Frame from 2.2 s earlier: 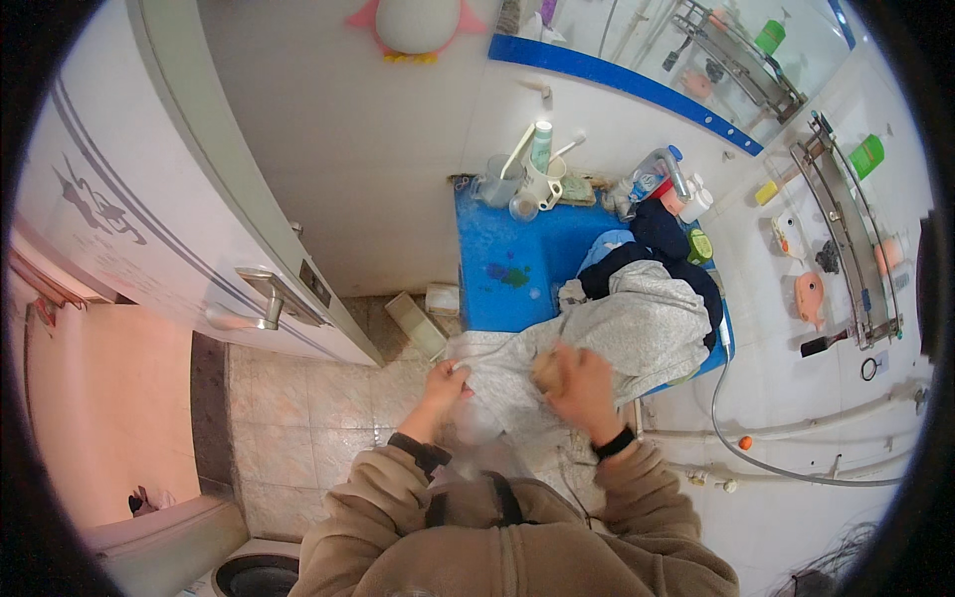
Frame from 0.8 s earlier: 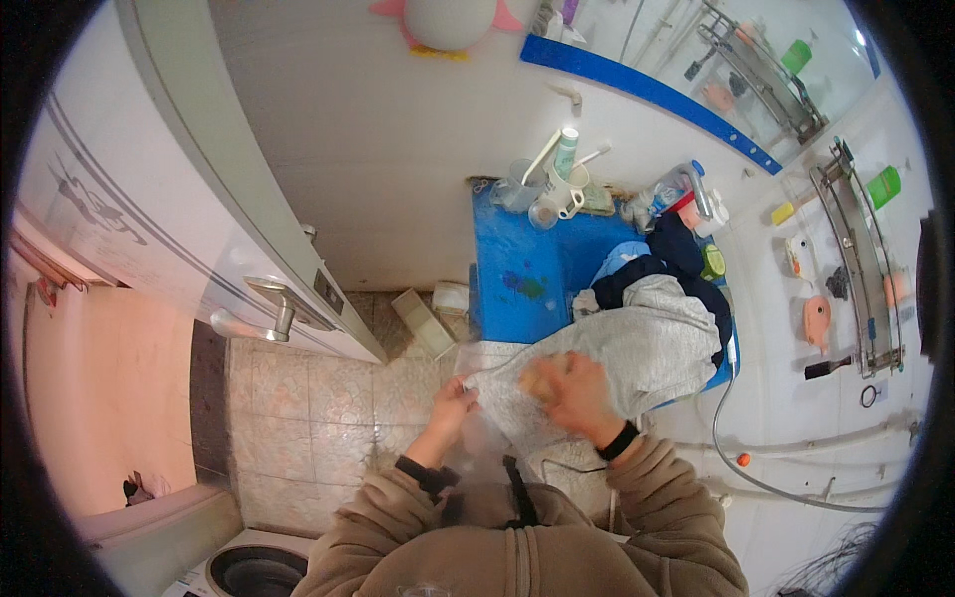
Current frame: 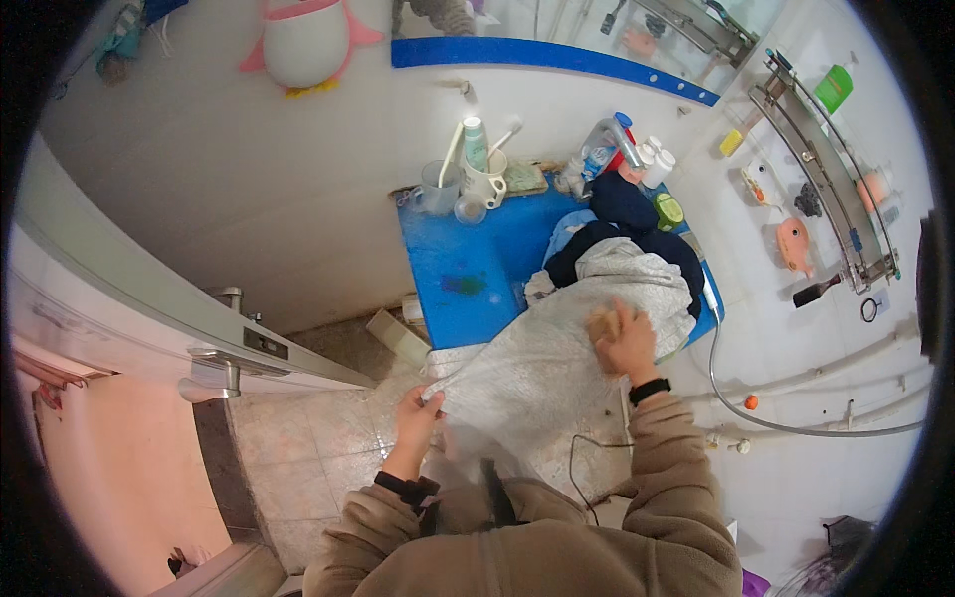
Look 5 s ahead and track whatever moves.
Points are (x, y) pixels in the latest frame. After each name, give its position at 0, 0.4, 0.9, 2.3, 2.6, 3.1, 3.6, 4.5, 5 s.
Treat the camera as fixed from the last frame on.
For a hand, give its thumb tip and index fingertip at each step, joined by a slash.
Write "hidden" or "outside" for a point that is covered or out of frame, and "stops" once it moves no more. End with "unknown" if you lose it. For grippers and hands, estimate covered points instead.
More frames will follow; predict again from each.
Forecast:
tan soap bar: (601, 324) (542, 396) (624, 358) (469, 339) (475, 410) (449, 376) (440, 319) (468, 396) (588, 385)
light gray garment: (567, 343) (577, 338) (564, 343) (569, 333) (564, 333) (565, 334) (522, 366) (573, 334) (567, 334)
left hand: (440, 391)/(434, 386) (440, 387)/(434, 382) (422, 355)/(402, 348) (495, 431)/(486, 424) (495, 427)/(491, 420) (495, 426)/(488, 419) (502, 429)/(491, 423) (493, 433)/(490, 421) (471, 424)/(470, 408)
right hand: (603, 335)/(614, 301) (556, 405)/(559, 362) (637, 357)/(633, 329) (484, 356)/(459, 307) (495, 415)/(454, 372) (461, 389)/(430, 357) (448, 329)/(428, 289) (486, 403)/(451, 366) (618, 374)/(588, 356)

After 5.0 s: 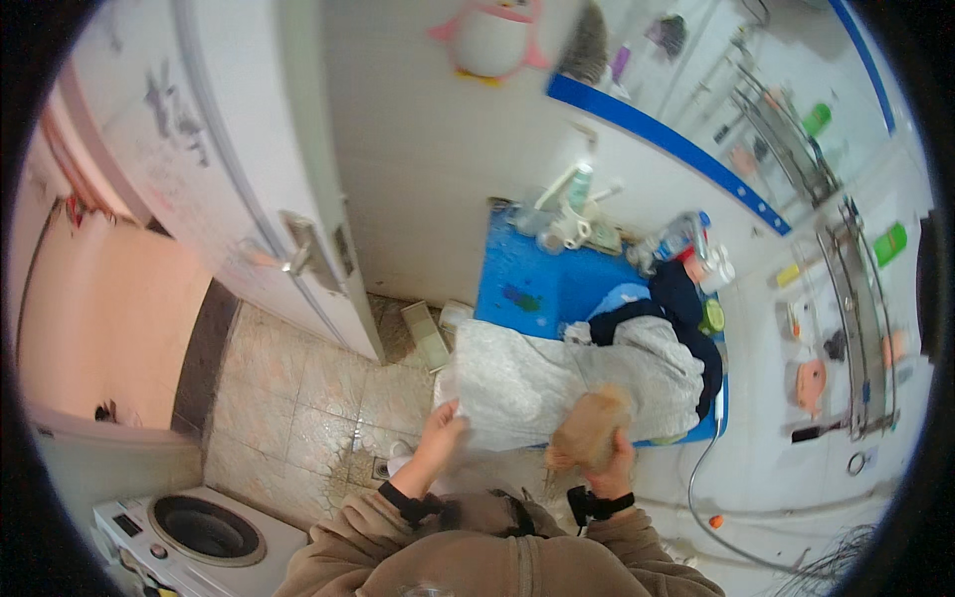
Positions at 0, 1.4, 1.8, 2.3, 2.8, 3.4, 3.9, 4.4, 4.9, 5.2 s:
tan soap bar: (588, 428) (609, 427) (601, 382) (631, 424) (525, 427) (557, 372) (555, 347) (538, 377) (531, 411) (571, 342)
light gray garment: (589, 376) (622, 379) (611, 374) (622, 374) (614, 386) (613, 376) (578, 399) (621, 380) (619, 381) (576, 390)
left hand: (471, 419)/(475, 406) (543, 463)/(557, 449) (543, 459)/(559, 449) (544, 443)/(557, 437) (478, 458)/(488, 452) (485, 458)/(498, 453) stops
right hand: (619, 427)/(598, 404) (610, 442)/(634, 404) (601, 389)/(614, 356) (654, 421)/(636, 404) (529, 443)/(537, 405) (553, 382)/(560, 346) (552, 354)/(570, 319) (541, 389)/(551, 349) (532, 416)/(535, 379) (566, 351)/(581, 315)

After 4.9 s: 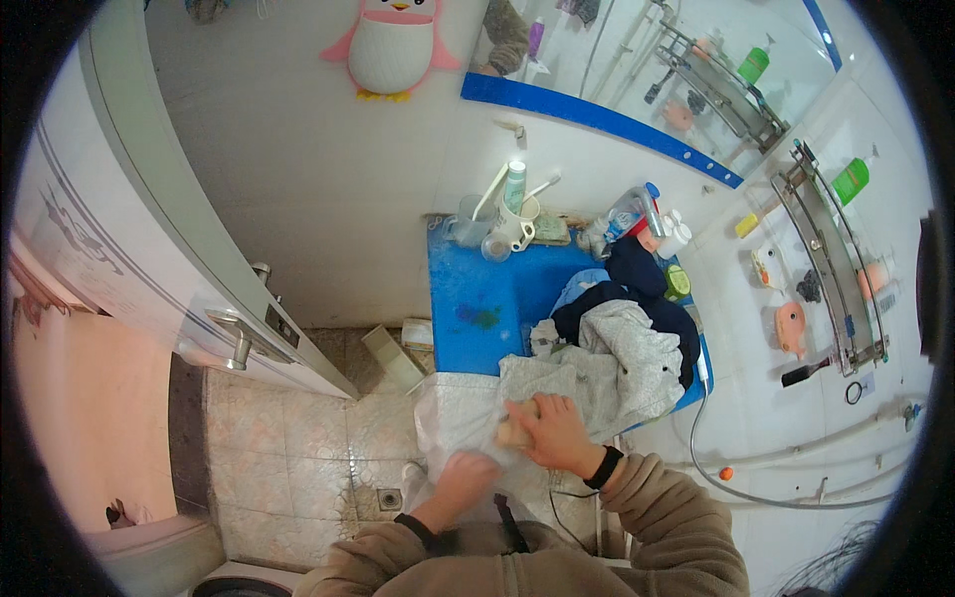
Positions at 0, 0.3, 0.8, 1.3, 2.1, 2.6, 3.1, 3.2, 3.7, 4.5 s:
tan soap bar: (516, 428) (538, 345) (623, 413) (571, 406) (537, 422) (542, 430) (544, 363) (545, 386) (596, 393) (627, 447)
light gray garment: (597, 373) (556, 393) (582, 374) (594, 375) (592, 373) (593, 375) (561, 400) (592, 363) (570, 377) (597, 378)
left hand: (487, 482)/(498, 473) (490, 483)/(496, 473) (501, 349)/(500, 346) (527, 470)/(534, 459) (521, 476)/(527, 470) (523, 474)/(528, 468) (522, 475)/(525, 469) (525, 474)/(529, 468) (538, 452)/(536, 448) (552, 434)/(548, 430)
right hand: (518, 432)/(512, 397) (536, 355)/(543, 315) (642, 412)/(637, 368) (568, 427)/(586, 378) (534, 440)/(533, 395) (545, 439)/(538, 396) (541, 377)/(538, 339) (548, 405)/(542, 361) (601, 395)/(603, 359) (654, 443)/(637, 424)

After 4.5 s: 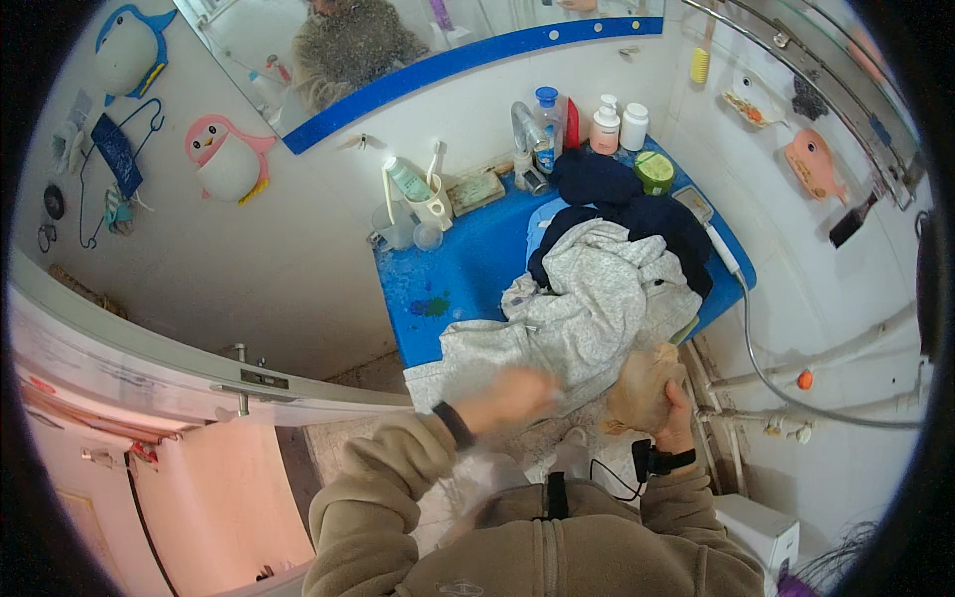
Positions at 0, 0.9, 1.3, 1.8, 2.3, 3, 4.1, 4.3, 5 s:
tan soap bar: (642, 390) (451, 402) (443, 416) (445, 393) (470, 361) (552, 339) (528, 401) (504, 392) (542, 331)
light gray garment: (582, 321) (530, 342) (525, 345) (529, 341) (540, 331) (521, 352) (525, 346) (533, 343) (461, 370)
left hand: (545, 396)/(542, 393) (431, 410)/(467, 414) (422, 400)/(475, 407) (415, 398)/(477, 412) (413, 395)/(478, 422) (461, 416)/(477, 422) (392, 429)/(406, 423) (390, 431)/(405, 426) (337, 438)/(358, 426)
right hand: (669, 379)/(655, 357) (464, 412)/(449, 372) (454, 413)/(452, 374) (453, 397)/(441, 358) (469, 369)/(466, 330) (557, 359)/(561, 311) (527, 414)/(535, 375) (506, 413)/(518, 368) (573, 315)/(553, 302)

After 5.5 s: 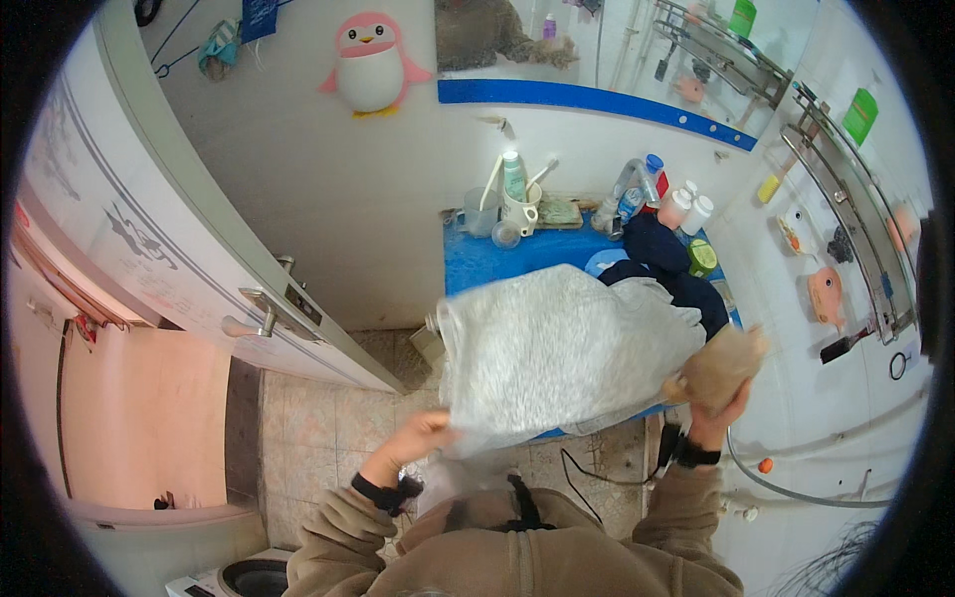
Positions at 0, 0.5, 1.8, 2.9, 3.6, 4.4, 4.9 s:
tan soap bar: (721, 367) (560, 413) (529, 431) (473, 376) (455, 388) (565, 350) (559, 373)
light gray garment: (567, 351) (589, 364) (601, 365) (598, 358) (606, 363) (568, 378) (599, 356)
left hand: (458, 435)/(466, 426) (486, 442)/(480, 453) (527, 467)/(525, 459) (512, 463)/(506, 462) (513, 461)/(511, 463) (489, 451)/(492, 455) (481, 406)/(467, 403)
right hand: (746, 380)/(733, 346) (563, 438)/(582, 395) (535, 420)/(561, 394) (509, 408)/(499, 361) (494, 413)/(475, 371) (581, 375)/(586, 325) (567, 387)/(576, 337)

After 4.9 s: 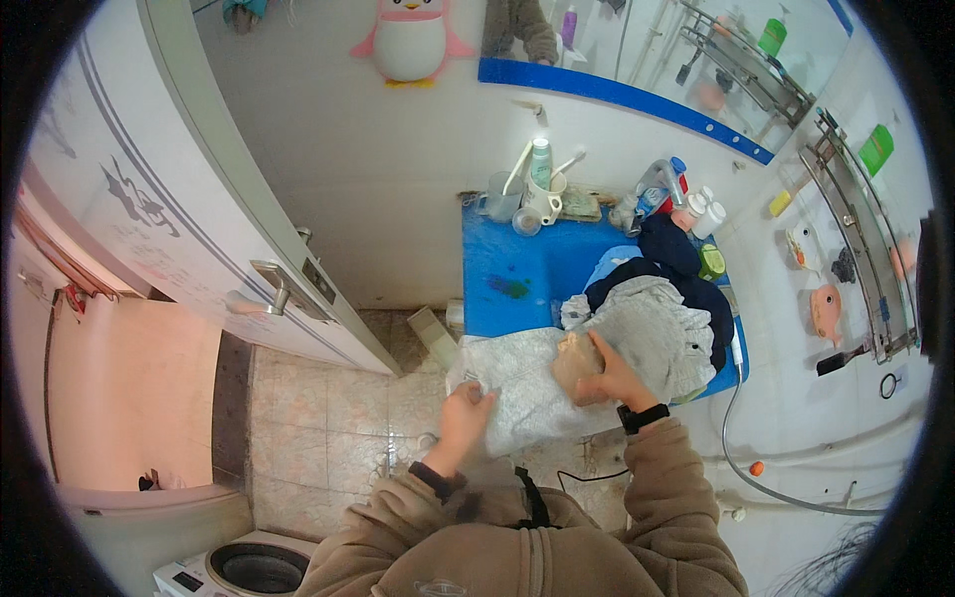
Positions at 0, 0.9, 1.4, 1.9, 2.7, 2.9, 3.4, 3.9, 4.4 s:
tan soap bar: (577, 366) (580, 393) (543, 349) (516, 326) (492, 403) (503, 343) (622, 325) (594, 292) (594, 292)
light gray garment: (612, 351) (621, 349) (622, 342) (629, 344) (630, 352) (631, 348) (603, 361) (631, 353) (639, 351)
left hand: (492, 395)/(476, 391) (532, 428)/(530, 423) (539, 432)/(527, 434) (534, 445)/(538, 433) (530, 451)/(545, 436) (526, 453)/(541, 435) (541, 448)/(555, 425) (540, 380)/(542, 364) (540, 293)/(575, 312)
right hand: (580, 380)/(590, 331) (578, 414)/(595, 361) (552, 371)/(545, 322) (537, 348)/(523, 310) (527, 423)/(502, 386) (524, 362)/(513, 324) (634, 331)/(638, 323) (592, 395)/(582, 388) (609, 396)/(593, 389)

